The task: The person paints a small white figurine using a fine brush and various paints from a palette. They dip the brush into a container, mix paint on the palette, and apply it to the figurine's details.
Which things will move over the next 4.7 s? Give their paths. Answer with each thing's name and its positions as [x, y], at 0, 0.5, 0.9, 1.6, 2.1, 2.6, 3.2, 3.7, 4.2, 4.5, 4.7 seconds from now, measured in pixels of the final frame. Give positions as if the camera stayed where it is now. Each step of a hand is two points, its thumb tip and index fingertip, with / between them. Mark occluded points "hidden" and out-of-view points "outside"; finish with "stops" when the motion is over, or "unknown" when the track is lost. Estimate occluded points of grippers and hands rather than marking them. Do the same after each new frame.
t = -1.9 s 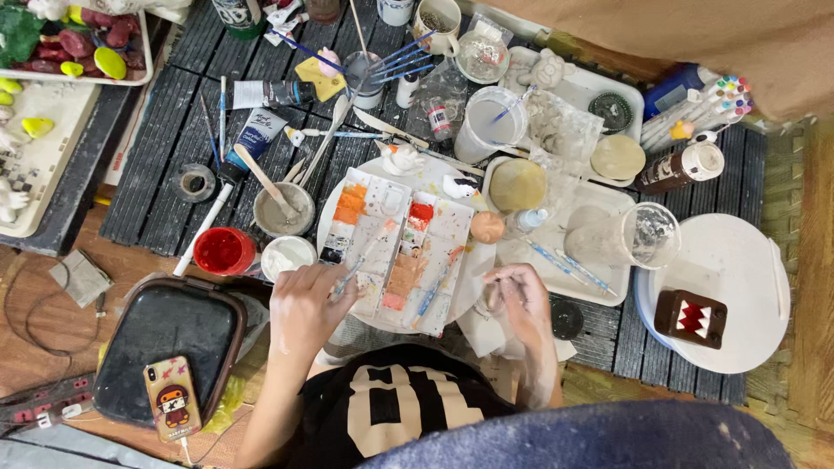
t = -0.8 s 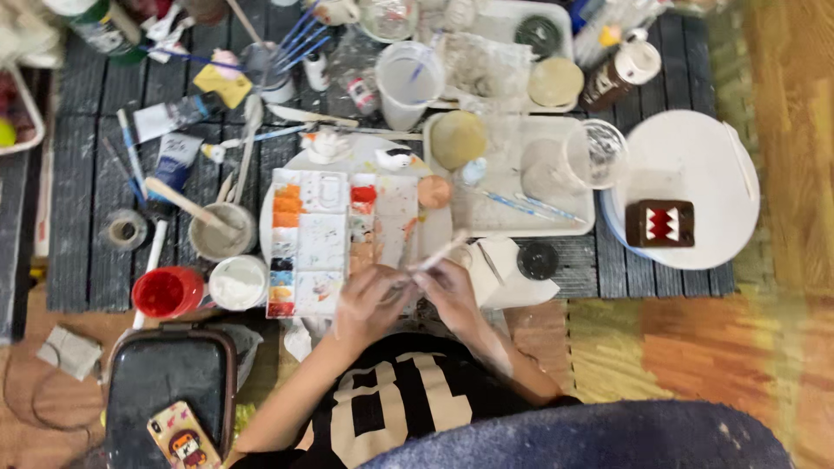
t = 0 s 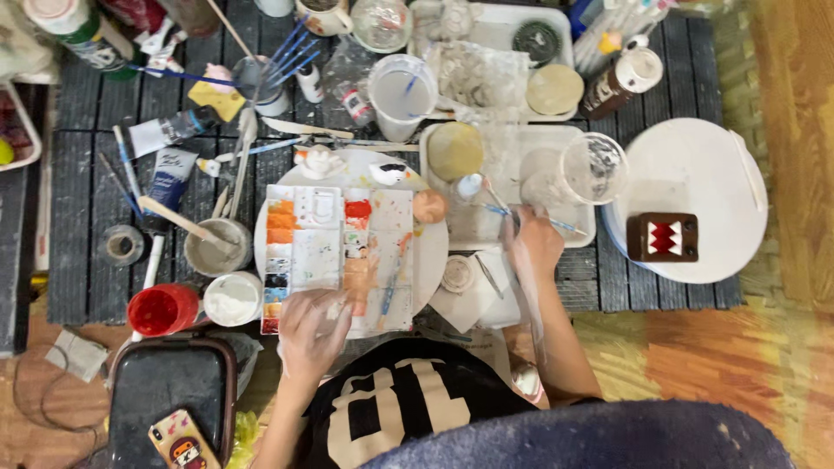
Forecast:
left hand: [348, 305]/[342, 295] [343, 303]/[337, 291] [362, 220]/[357, 198] [392, 171]/[388, 124] [315, 219]/[317, 212] [230, 330]/[223, 328] [264, 353]/[253, 359] [274, 361]/[266, 366] [282, 360]/[274, 364] [191, 206]/[188, 193] [211, 81]/[218, 74]
right hand: [509, 215]/[512, 209] [505, 209]/[511, 198] [524, 218]/[521, 211] [530, 229]/[528, 219] [542, 231]/[547, 224] [488, 243]/[483, 231] [496, 306]/[495, 304] [596, 319]/[600, 303] [469, 294]/[471, 292] [462, 265]/[462, 260] [454, 246]/[448, 246]

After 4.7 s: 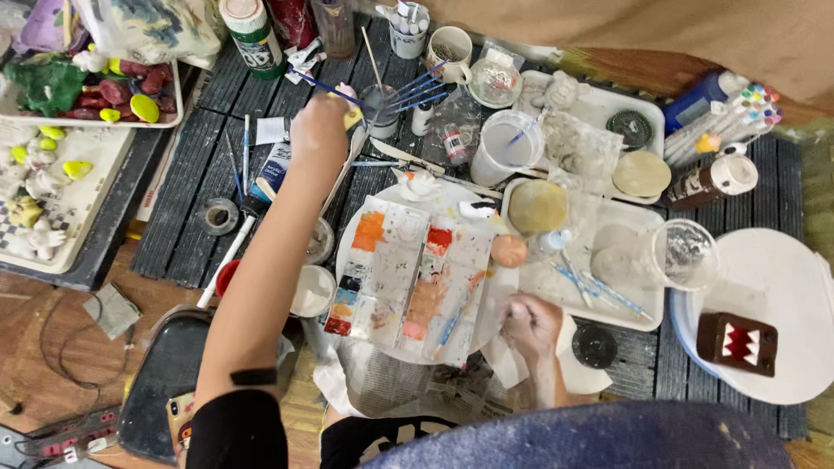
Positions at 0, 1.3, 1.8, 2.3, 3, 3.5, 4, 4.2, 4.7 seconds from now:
left hand: [338, 117]/[344, 113] [300, 91]/[299, 87] [331, 111]/[332, 103] [358, 144]/[368, 120] [291, 83]/[310, 91] [285, 91]/[304, 99] [350, 102]/[346, 107] [349, 89]/[349, 102] [344, 66]/[342, 72]
right hand: [512, 302]/[506, 301] [500, 296]/[488, 300] [496, 297]/[486, 300] [494, 297]/[486, 299] [491, 293]/[484, 295] [491, 290]/[484, 292] [491, 290]/[484, 292] stops

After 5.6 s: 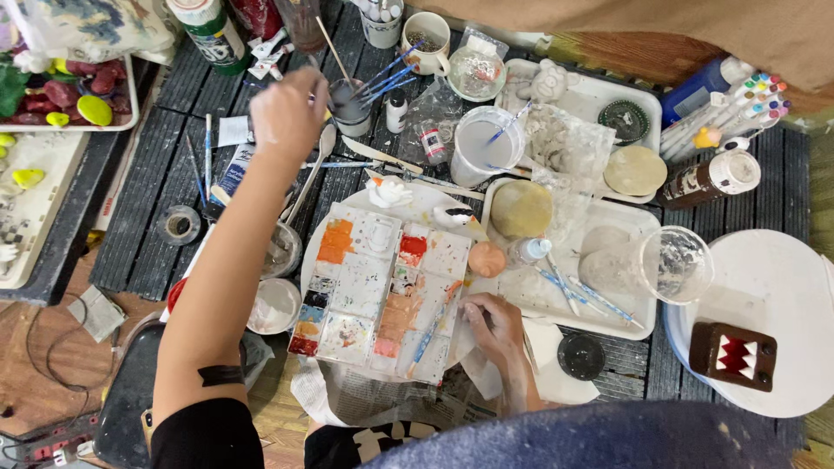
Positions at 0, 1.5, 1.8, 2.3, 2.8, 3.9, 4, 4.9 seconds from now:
blue paintbrush with metal ferrule: hidden hidden hidden hidden [284, 12] hidden hidden [294, 32]
left hand: [324, 77]/[317, 82] [290, 72]/[257, 40] [298, 29]/outside [366, 71]/[369, 71] [299, 18]/[288, 12] [343, 65]/[306, 0] [346, 60]/[335, 3] [301, 37]/[295, 39]

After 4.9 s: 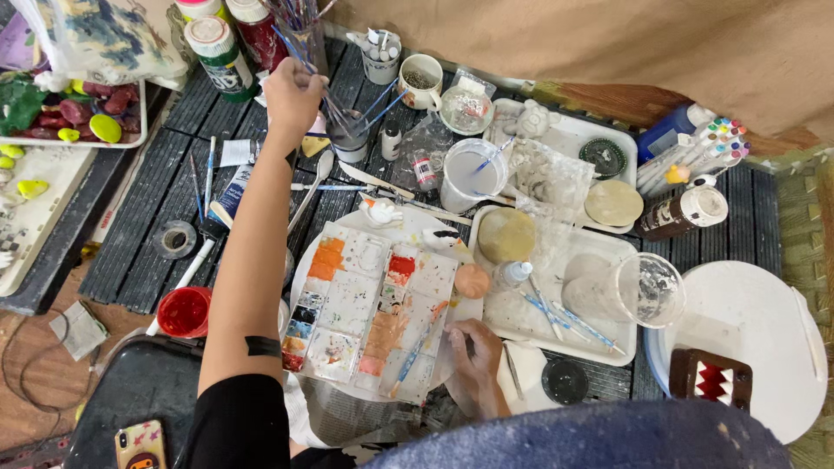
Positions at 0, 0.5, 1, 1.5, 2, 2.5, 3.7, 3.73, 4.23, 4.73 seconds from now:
thin grey-handled paintbrush: hidden hidden hidden hidden [328, 96] [315, 87] stops
left hand: [315, 76]/[309, 78] [320, 83]/[312, 81] [353, 128]/[350, 118] [365, 121]/[362, 119] [316, 74]/[314, 68] [332, 93]/[325, 89] [277, 90]/[284, 93] [279, 89]/[285, 92] [307, 99]/[307, 87] [382, 109]/[380, 110]

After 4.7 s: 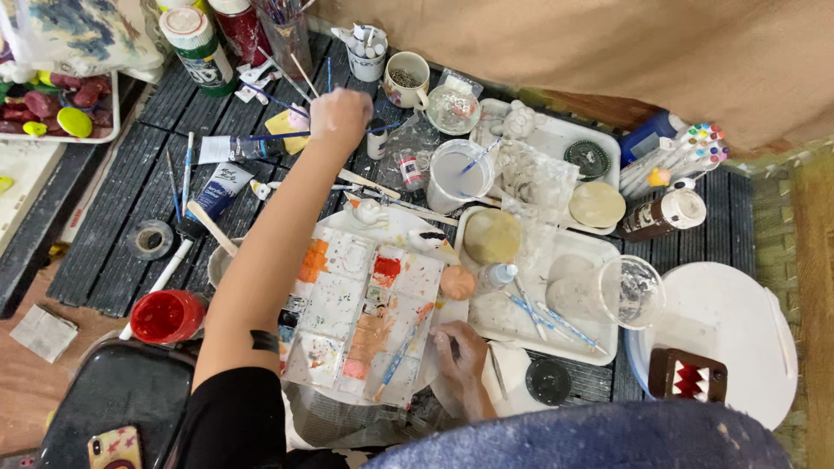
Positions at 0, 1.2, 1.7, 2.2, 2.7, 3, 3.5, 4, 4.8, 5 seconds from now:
long blue-handled paintbrush: hidden [360, 440] [507, 419] [592, 431] [616, 446] [633, 454] [615, 446] [584, 432] [602, 446] [590, 432]
left hand: [366, 107]/[363, 109] [354, 380]/[360, 386] [371, 464]/outside [313, 430]/[303, 433] [352, 421]/[340, 423] [349, 416]/[342, 417] [349, 425]/[335, 429] [351, 437]/[340, 439] [361, 432]/[351, 437] [352, 431]/[334, 437]
right hand: [440, 333]/[436, 331] [413, 368]/[422, 364] [491, 403]/[475, 379] [584, 424]/[586, 422] [612, 434]/[613, 435] [637, 452]/[633, 437] [612, 451]/[618, 435] [584, 430]/[585, 426] [585, 439]/[575, 427] [564, 419]/[559, 417]

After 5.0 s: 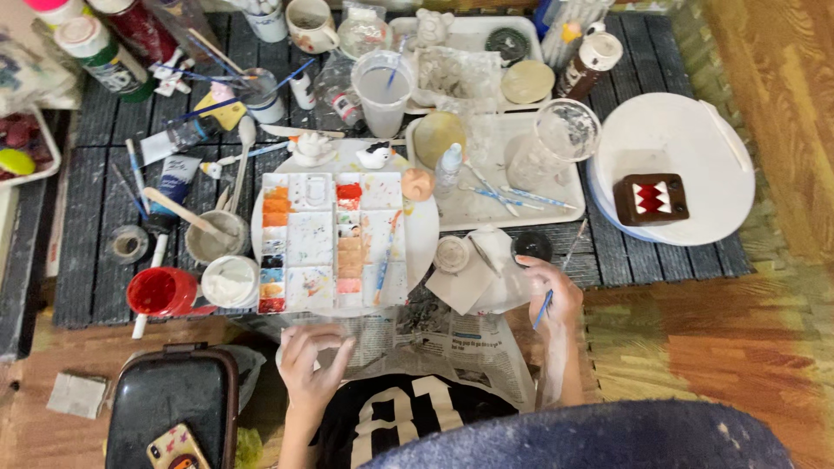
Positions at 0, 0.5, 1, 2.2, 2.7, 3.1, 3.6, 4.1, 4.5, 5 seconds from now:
long blue-handled paintbrush: [560, 274] [550, 255] [552, 254] [501, 283] [469, 321] [411, 337] [381, 330] [401, 324] [431, 327] [429, 295]
open jar of white paint: [231, 281] [231, 281] [225, 284] [318, 333] [324, 322] [327, 322] [334, 324] [330, 322] [315, 320] [227, 345]
left hand: [352, 338]/[336, 345] [224, 337]/[207, 337] [262, 306]/[202, 298] [341, 334]/[279, 316] [348, 333]/[285, 309] [345, 326]/[291, 310] [349, 334]/[299, 313] [350, 335]/[296, 314] [332, 330]/[277, 314] [268, 338]/[180, 346]
right hand: [536, 272]/[532, 273] [504, 267]/[523, 265] [502, 264]/[528, 259] [510, 284]/[501, 282] [471, 318]/[472, 314] [405, 346]/[411, 341] [369, 336]/[373, 322] [395, 323]/[408, 318] [444, 330]/[458, 322] [457, 293]/[454, 289]

